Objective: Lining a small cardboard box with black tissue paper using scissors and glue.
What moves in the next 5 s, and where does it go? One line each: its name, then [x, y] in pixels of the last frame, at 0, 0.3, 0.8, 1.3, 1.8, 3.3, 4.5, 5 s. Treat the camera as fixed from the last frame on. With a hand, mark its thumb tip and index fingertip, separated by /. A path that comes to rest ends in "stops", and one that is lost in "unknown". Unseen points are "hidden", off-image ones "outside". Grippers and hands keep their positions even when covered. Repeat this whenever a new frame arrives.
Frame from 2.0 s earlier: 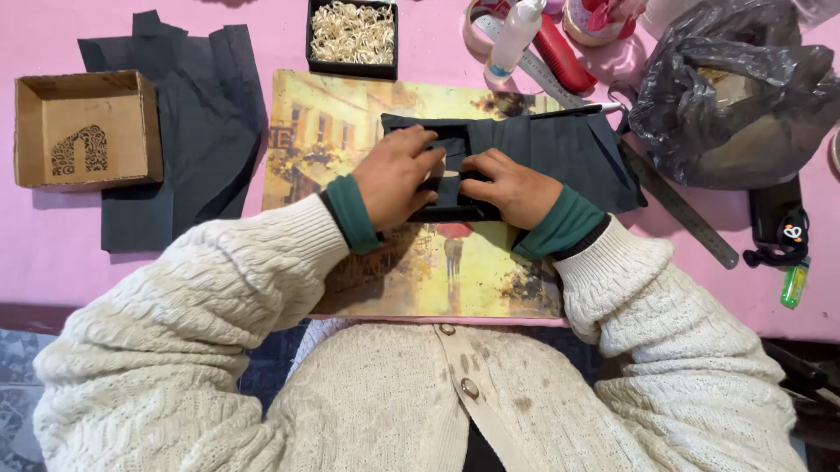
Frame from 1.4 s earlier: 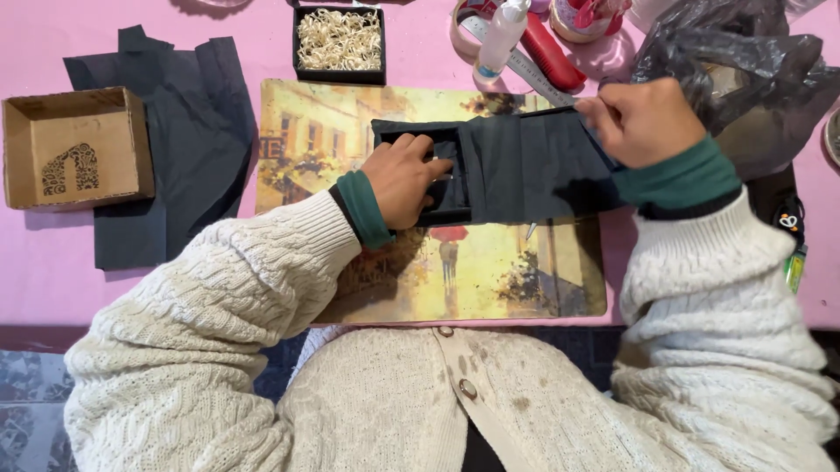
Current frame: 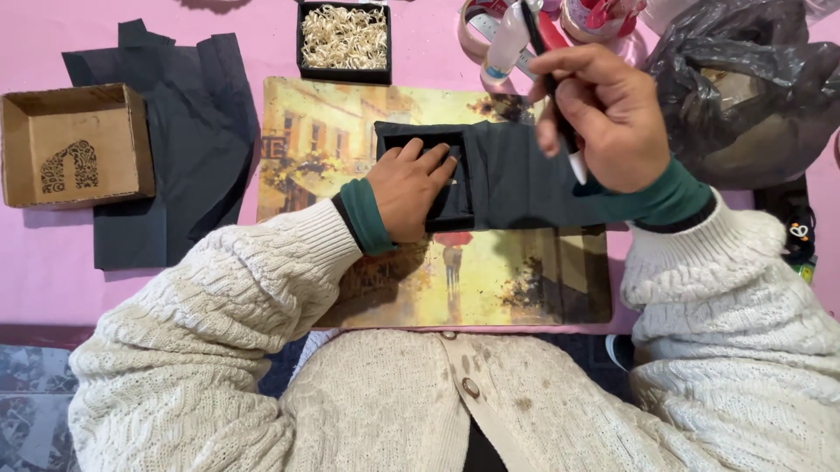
black pen with white cap: [555, 94] [514, 150] [494, 134] [505, 129] [473, 44] [415, 73] [512, 156] [527, 259]
left hand: [423, 211]/[451, 154] [426, 208]/[450, 159] [461, 217]/[459, 163] [457, 217]/[461, 167] [460, 221]/[458, 178] [460, 229]/[459, 183] [456, 198]/[457, 153] [454, 196]/[455, 151]
right hand: [561, 88]/[536, 67] [474, 129]/[478, 116] [467, 140]/[470, 124] [473, 132]/[473, 113] [446, 56]/[439, 53] [413, 94]/[413, 95] [492, 148]/[494, 149] [501, 251]/[508, 256]

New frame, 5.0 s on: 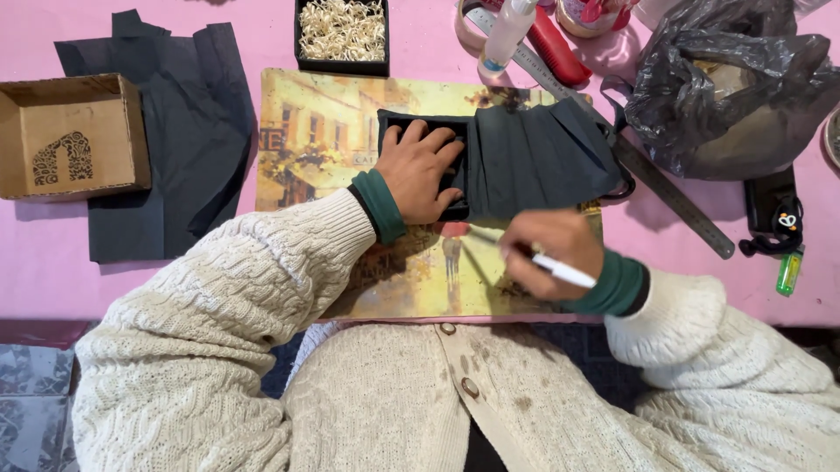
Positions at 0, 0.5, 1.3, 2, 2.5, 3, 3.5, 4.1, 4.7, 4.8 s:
small black-lined box: [425, 167] [425, 165] [436, 161] [437, 157] [436, 158] [438, 154] [438, 151] [438, 175] stops
black pen with white cap: [532, 256] [516, 165] [491, 238] [509, 227] [501, 227] [417, 230] [446, 73] [343, 103] [337, 102] [335, 130]
left hand: [456, 191]/[458, 146] [455, 190]/[455, 144] [423, 185]/[466, 140] [424, 176]/[466, 137] [426, 184]/[467, 137] [446, 149]/[467, 134] [453, 184]/[462, 138] [518, 223]/[475, 153] [512, 224]/[471, 150] [511, 225]/[493, 165]
right hand: [504, 247]/[511, 252] [492, 153]/[494, 155] [479, 237]/[469, 224] [500, 224]/[491, 214] [496, 225]/[487, 217] [420, 232]/[409, 216] [475, 18]/[456, 8] [364, 124]/[364, 122] [356, 102]/[359, 106] [357, 131]/[367, 133]

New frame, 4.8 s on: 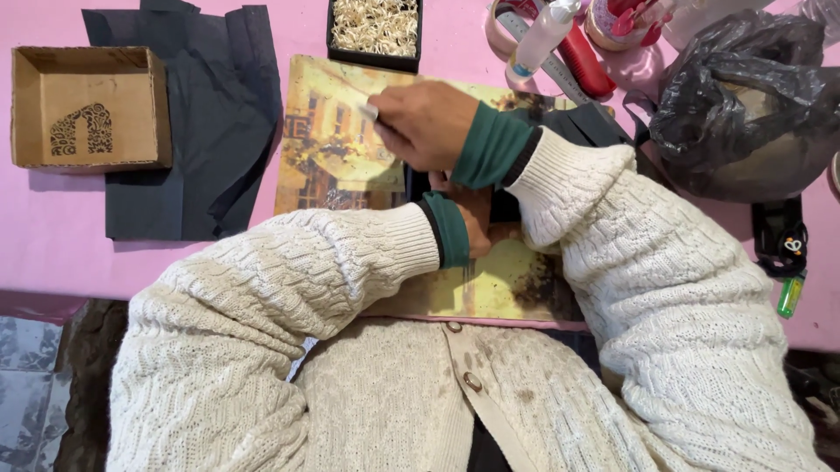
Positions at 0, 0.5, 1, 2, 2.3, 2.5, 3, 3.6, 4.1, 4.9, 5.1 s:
small black-lined box: [449, 174] [453, 158] [459, 173] [324, 126] stops
black pen with white cap: [375, 115] [361, 161] [525, 70] [513, 71] stops
black tissue paper sheet: [567, 134] [567, 134] [567, 134] [499, 165] [508, 165] [494, 193] [478, 179] [531, 182] [496, 177] [491, 199] [470, 200]
black-handled scissors: [657, 172] [657, 172] [657, 172] [657, 172] [657, 172] [657, 172] hidden hidden [621, 171] [678, 238] [716, 257]
left hand: [516, 229]/[502, 169] [508, 220]/[508, 207] [491, 215]/[482, 211] [451, 179]/[437, 112] [444, 174]/[434, 153] [455, 212]/[476, 183] [438, 143]/[455, 86] [482, 173]/[499, 132] [438, 162]/[454, 134] [442, 177]/[451, 156] [437, 162]/[446, 152]
right hand: [379, 122]/[389, 125] [364, 186]/[385, 183] [509, 88]/[499, 64] [536, 174]/[545, 163] [543, 198]/[548, 176] [524, 222]/[536, 121] [531, 164]/[528, 158] [566, 155]/[570, 146] [611, 204]/[623, 169] [680, 263]/[718, 222] [700, 289]/[709, 241]

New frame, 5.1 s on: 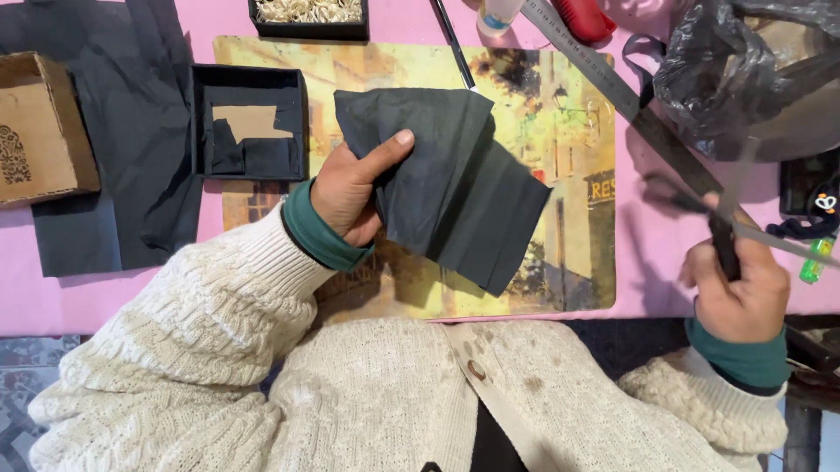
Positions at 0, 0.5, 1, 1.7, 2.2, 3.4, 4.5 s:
black tissue paper sheet: [444, 181] [426, 152] [448, 140] [441, 141] [438, 135] [449, 142] [454, 147]
black-handled scissors: [721, 216] [535, 273] [549, 225] [531, 283] [517, 303] [482, 235] [482, 237]
left hand: [403, 142]/[415, 129] [412, 141]/[400, 109] [426, 148]/[408, 122] [425, 139]/[403, 113] [415, 143]/[404, 106] [435, 147]/[414, 115] [435, 153]/[415, 117]
right hand: [705, 250]/[713, 198] [546, 297]/[522, 303] [530, 245]/[521, 229] [551, 308]/[513, 270] [579, 339]/[497, 338] [493, 276]/[459, 261] [477, 278]/[466, 265]

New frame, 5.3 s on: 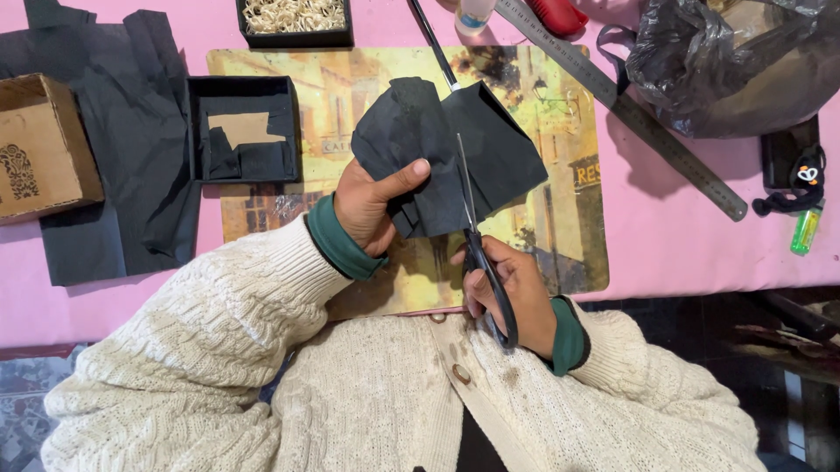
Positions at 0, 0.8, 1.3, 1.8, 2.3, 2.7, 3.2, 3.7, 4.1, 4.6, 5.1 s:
black tissue paper sheet: [448, 155] [456, 163] [457, 166] [449, 160] [454, 166] [451, 166] [453, 171] [454, 170] [456, 157] [455, 172] [453, 174]
black-handled scissors: [474, 233] [479, 235] [480, 232] [479, 236] [471, 238] [469, 236] [469, 234] [473, 228] [476, 238] [468, 244] [470, 250]
left hand: [428, 168]/[412, 134] [441, 180]/[430, 150] [445, 185]/[434, 154] [418, 163]/[412, 133] [415, 183]/[416, 148] [412, 184]/[413, 144] [414, 190]/[416, 147] [419, 192]/[421, 149] [378, 110]/[351, 89] [422, 199]/[440, 102] [411, 185]/[446, 147]
right hand: [471, 271]/[455, 261] [470, 269]/[458, 267] [473, 266]/[464, 263] [478, 273]/[464, 261] [467, 279]/[456, 270] [461, 273]/[461, 274] [461, 273]/[464, 278] [461, 267]/[466, 271] [460, 281]/[460, 258] [455, 290]/[460, 264] [471, 295]/[457, 276]

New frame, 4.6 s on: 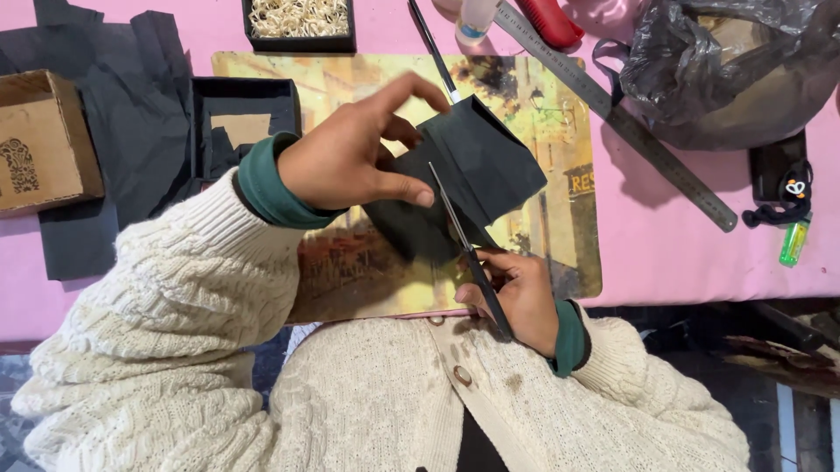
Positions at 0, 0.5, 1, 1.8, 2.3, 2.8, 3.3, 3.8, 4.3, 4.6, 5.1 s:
black tissue paper sheet: [459, 177] [457, 180] [460, 187] [468, 188] [495, 170] [324, 7] [129, 24] outside stops
black-handled scissors: [469, 252] [471, 257] [467, 249] [465, 249] [464, 250] [528, 283] [545, 267] [556, 153] [508, 100] [546, 86] [542, 75]
black tissue paper strip: hidden hidden hidden hidden [404, 247] [317, 90] [182, 125] [435, 170] [409, 144] [424, 140] [440, 138]
left hand: [426, 206]/[444, 114] [415, 193]/[449, 156] [422, 209]/[457, 174] [437, 221]/[467, 182] [439, 232]/[470, 189] [220, 61]/outside [122, 97]/[59, 52] [419, 195]/[436, 87] [382, 109]/[374, 38] [351, 97]/[359, 29] [419, 151]/[427, 115]
right hand: [456, 295]/[461, 271] [472, 299]/[458, 282] [465, 292]/[456, 279] [458, 297]/[457, 276] [459, 297]/[459, 276] [542, 339]/[500, 293] [552, 322]/[511, 275] [510, 257]/[512, 143] [459, 173]/[478, 125] [479, 159]/[502, 110] [487, 147]/[502, 102]

